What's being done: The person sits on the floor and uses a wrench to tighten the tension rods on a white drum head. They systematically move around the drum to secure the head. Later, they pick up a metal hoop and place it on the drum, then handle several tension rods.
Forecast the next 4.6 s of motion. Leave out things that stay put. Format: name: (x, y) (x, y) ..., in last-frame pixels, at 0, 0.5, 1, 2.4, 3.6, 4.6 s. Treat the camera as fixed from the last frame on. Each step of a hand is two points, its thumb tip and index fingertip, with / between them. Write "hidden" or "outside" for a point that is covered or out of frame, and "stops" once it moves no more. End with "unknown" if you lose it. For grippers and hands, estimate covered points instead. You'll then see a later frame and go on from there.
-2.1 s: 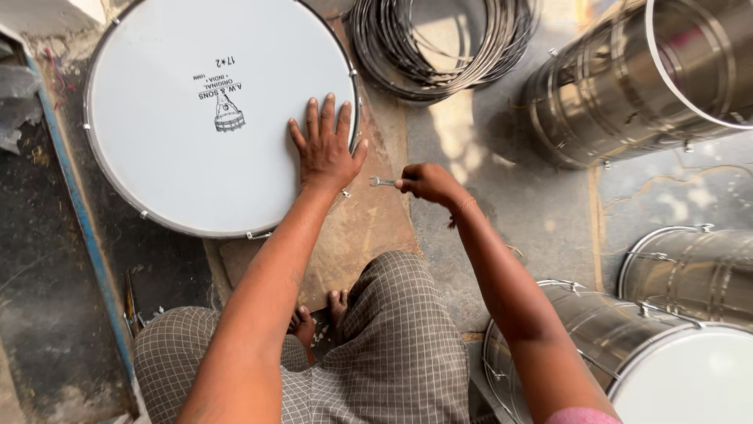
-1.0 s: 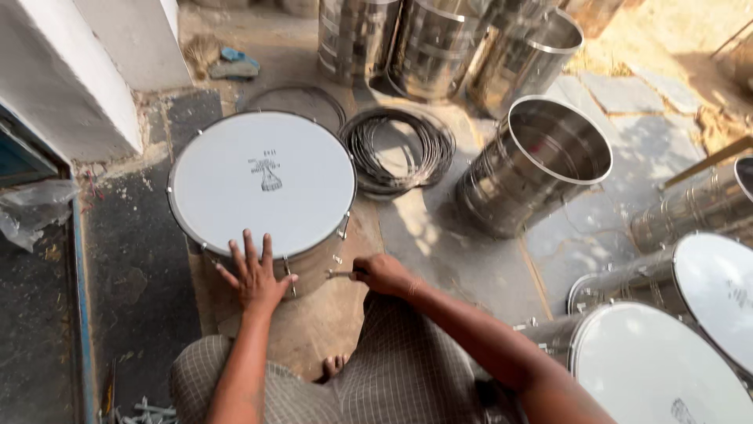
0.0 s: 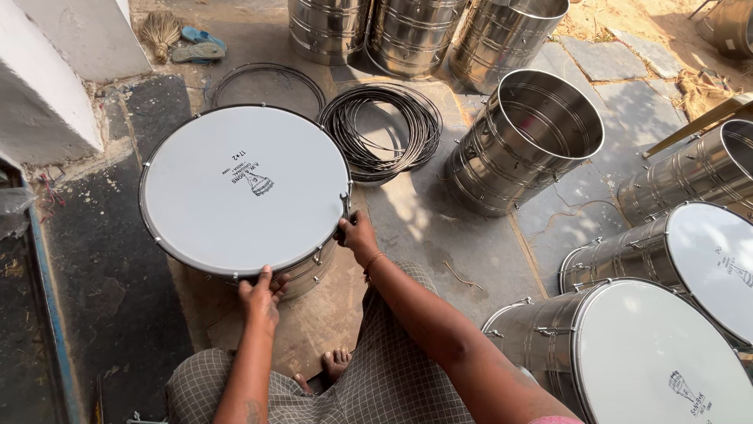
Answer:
steel drum with white printed head: (246, 196) (252, 181) stops
small steel wrench: (346, 212) (383, 193) (346, 282) (341, 276) (359, 244) (352, 256)
left hand: (266, 267)/(258, 274) (306, 258)/(274, 233) (355, 235)/(334, 187) (348, 213)/(340, 177) (344, 217)/(340, 180) (339, 217)/(337, 180)
right hand: (341, 220)/(346, 224) (378, 199)/(384, 197) (349, 296)/(355, 287) (342, 284)/(344, 283) (361, 245)/(363, 247) (354, 258)/(358, 262)

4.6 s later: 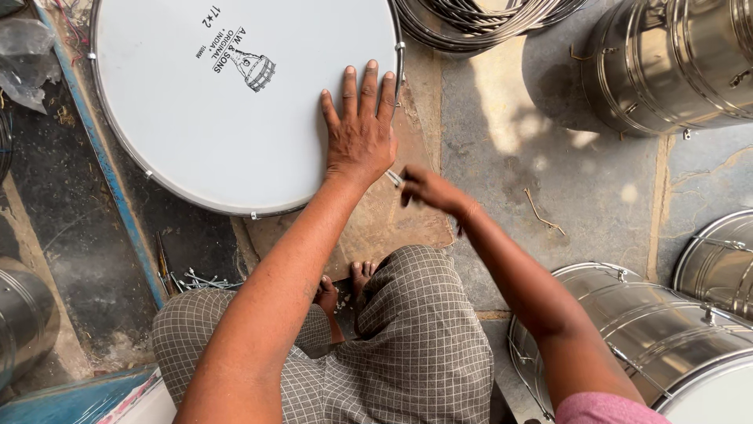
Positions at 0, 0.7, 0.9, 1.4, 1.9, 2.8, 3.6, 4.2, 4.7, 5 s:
steel drum with white printed head: (245, 71) (245, 71) (245, 71) (245, 71) (289, 78) (305, 85) (310, 83) (259, 83) (263, 86) (242, 63)
small steel wrench: (398, 181) (405, 158) (413, 169) (474, 197) (392, 186) (484, 109) (414, 164) (397, 158) (426, 116) (452, 115)
left hand: (383, 136)/(386, 77) (390, 130)/(388, 75) (391, 124)/(379, 74) (311, 228)/(272, 176) (261, 160)/(201, 150) (348, 220)/(328, 194) (256, 167)/(249, 170) (218, 175)/(191, 181) (294, 207)/(292, 209) (310, 194)/(303, 201)
right hand: (399, 185)/(404, 189) (395, 165)/(399, 165) (415, 172)/(427, 169) (483, 212)/(490, 219) (396, 171)/(399, 160) (468, 106)/(478, 105) (403, 173)/(412, 168) (387, 159)/(396, 155) (416, 119)/(426, 115) (440, 123)/(446, 119)

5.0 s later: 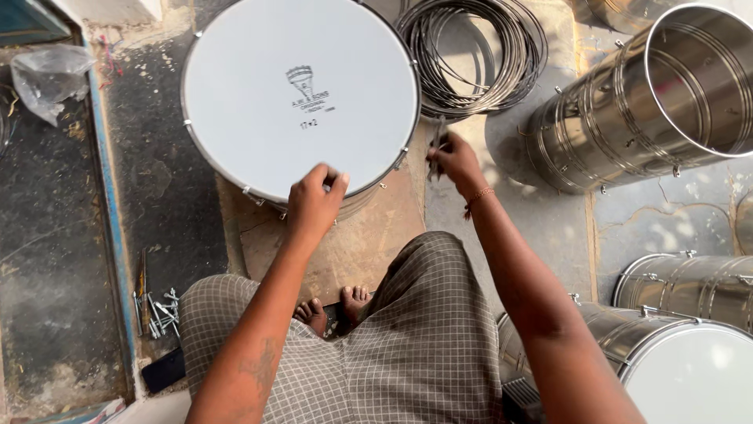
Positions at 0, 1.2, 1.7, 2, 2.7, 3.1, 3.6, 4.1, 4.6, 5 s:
small steel wrench: (438, 144) hidden (382, 188) (394, 178) (398, 180) (369, 196) (408, 162) (399, 183) (403, 166) (416, 151)
left hand: (345, 177)/(335, 184) (415, 129)/(408, 92) (413, 126)/(405, 93) (412, 127)/(405, 96) (409, 129)/(403, 96) (402, 130)/(399, 100) (406, 138)/(403, 122) (400, 128)/(399, 117) (398, 130)/(394, 122) (402, 132)/(400, 118)
right hand: (430, 148)/(433, 147) (402, 153)/(403, 154) (380, 189)/(380, 188) (391, 179)/(390, 181) (396, 185)/(397, 188) (367, 180)/(363, 175) (401, 171)/(403, 177) (405, 187)/(400, 191) (400, 168)/(401, 176) (416, 152)/(419, 158)

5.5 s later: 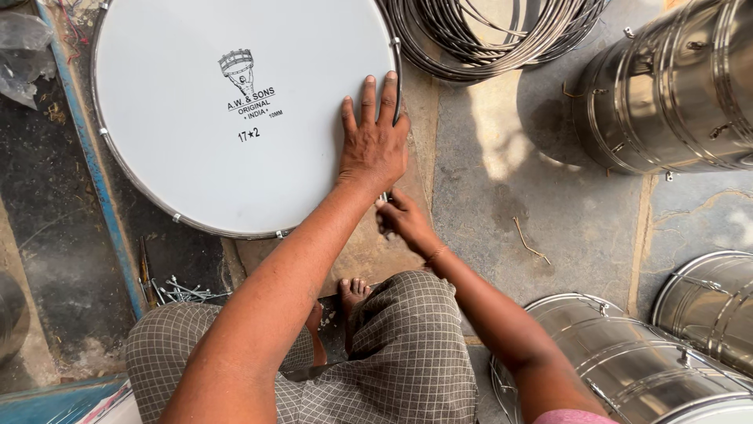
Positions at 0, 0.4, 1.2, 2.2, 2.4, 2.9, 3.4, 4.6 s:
small steel wrench: (384, 204) (419, 146) (486, 268) (382, 238) (375, 240) stops
left hand: (398, 141)/(396, 122) (406, 144)/(402, 119) (308, 248)/(270, 197) (436, 190)/(415, 126) (434, 186)/(420, 123) (430, 185)/(420, 128) (428, 178)/(420, 125) (421, 172)/(417, 122)
right hand: (379, 203)/(374, 198) (411, 151)/(419, 152) (487, 272)/(482, 277) (380, 246)/(385, 238) (363, 241)/(361, 224) (414, 193)/(413, 193) (370, 242)/(367, 230) (370, 236)/(364, 226)

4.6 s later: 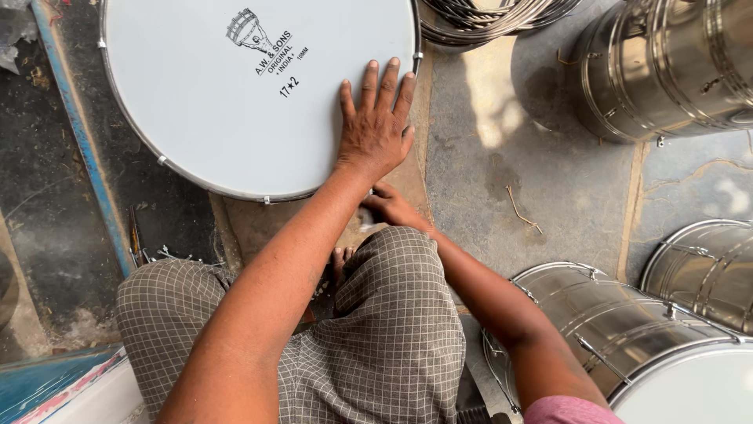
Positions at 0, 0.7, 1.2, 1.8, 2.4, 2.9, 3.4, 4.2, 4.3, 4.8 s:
small steel wrench: (366, 206) (382, 201) (361, 217) (363, 213) (365, 210) (369, 207) (373, 204) (419, 146) (412, 173) (376, 196)
right hand: (361, 196)/(355, 188) (381, 210)/(383, 206) (362, 200)/(359, 189) (404, 162)/(408, 165) (355, 202)/(351, 196) (406, 158)/(414, 159) (372, 209)/(367, 199) (416, 154)/(419, 157) (412, 178)/(414, 178) (367, 196)/(367, 195)

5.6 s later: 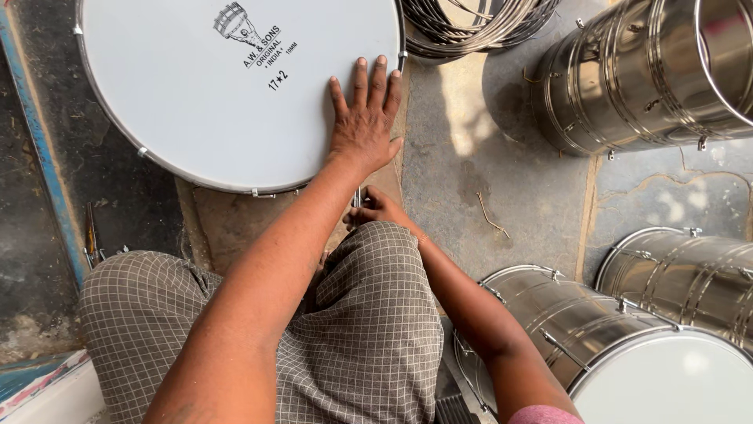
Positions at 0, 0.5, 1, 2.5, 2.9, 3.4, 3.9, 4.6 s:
steel drum with white printed head: (240, 49) (240, 49) (240, 49) (275, 57) (226, 34) stops
small steel wrench: (356, 201) (402, 217) (449, 232) (431, 64) (405, 171) (358, 178) (344, 185) (402, 124)
left hand: (400, 144)/(395, 73) (400, 151)/(393, 81) (364, 92)/(339, 47) (299, 191)/(273, 183) (329, 118)/(324, 110) (402, 116)/(386, 45) (408, 105)/(382, 41) (402, 115)/(381, 45)
right hand: (354, 209)/(353, 202) (386, 168)/(383, 166) (450, 232)/(457, 237) (415, 79)/(431, 81) (404, 166)/(402, 170) (361, 165)/(356, 162) (343, 172)/(338, 170) (401, 129)/(401, 134)

